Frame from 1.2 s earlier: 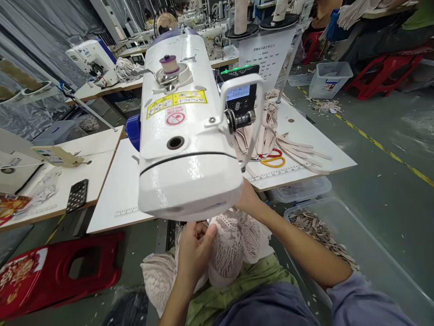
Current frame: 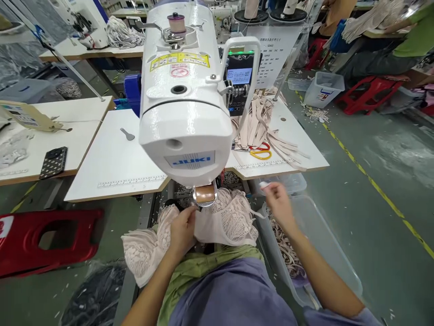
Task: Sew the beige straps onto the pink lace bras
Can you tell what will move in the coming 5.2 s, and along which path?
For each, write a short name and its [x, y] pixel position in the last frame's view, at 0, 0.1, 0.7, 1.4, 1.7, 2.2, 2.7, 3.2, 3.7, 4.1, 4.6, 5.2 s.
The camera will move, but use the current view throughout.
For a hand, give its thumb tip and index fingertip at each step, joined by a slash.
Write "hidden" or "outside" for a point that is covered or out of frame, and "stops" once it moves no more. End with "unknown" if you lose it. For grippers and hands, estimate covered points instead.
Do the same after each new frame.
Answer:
pink lace bra: [225, 220] [224, 224] [224, 230] [226, 216] [229, 222] [224, 221] [225, 235] [225, 237] [224, 234] [224, 222] [216, 220] [232, 214]
short beige strap: [264, 186] [229, 212] [216, 227] [212, 236] [211, 229] [211, 236] [216, 221] [218, 223] [219, 210] [214, 195] [212, 197] hidden
left hand: [196, 212]/[199, 209] [208, 219]/[213, 215] [211, 229]/[215, 237] [206, 237]/[212, 241] [209, 230]/[209, 233] [206, 226]/[209, 235] [209, 226]/[214, 228] [211, 224]/[215, 227] [210, 209]/[211, 216] [194, 210]/[207, 199] [188, 205]/[206, 198] [205, 204]/[211, 196]
right hand: [264, 189]/[265, 192] [235, 212]/[237, 211] [219, 223]/[218, 227] [215, 250]/[213, 257] [213, 237]/[210, 244] [214, 239]/[206, 245] [220, 213]/[219, 221] [220, 227]/[219, 234] [217, 207]/[216, 211] [212, 195]/[211, 202] [217, 202]/[214, 192] unknown

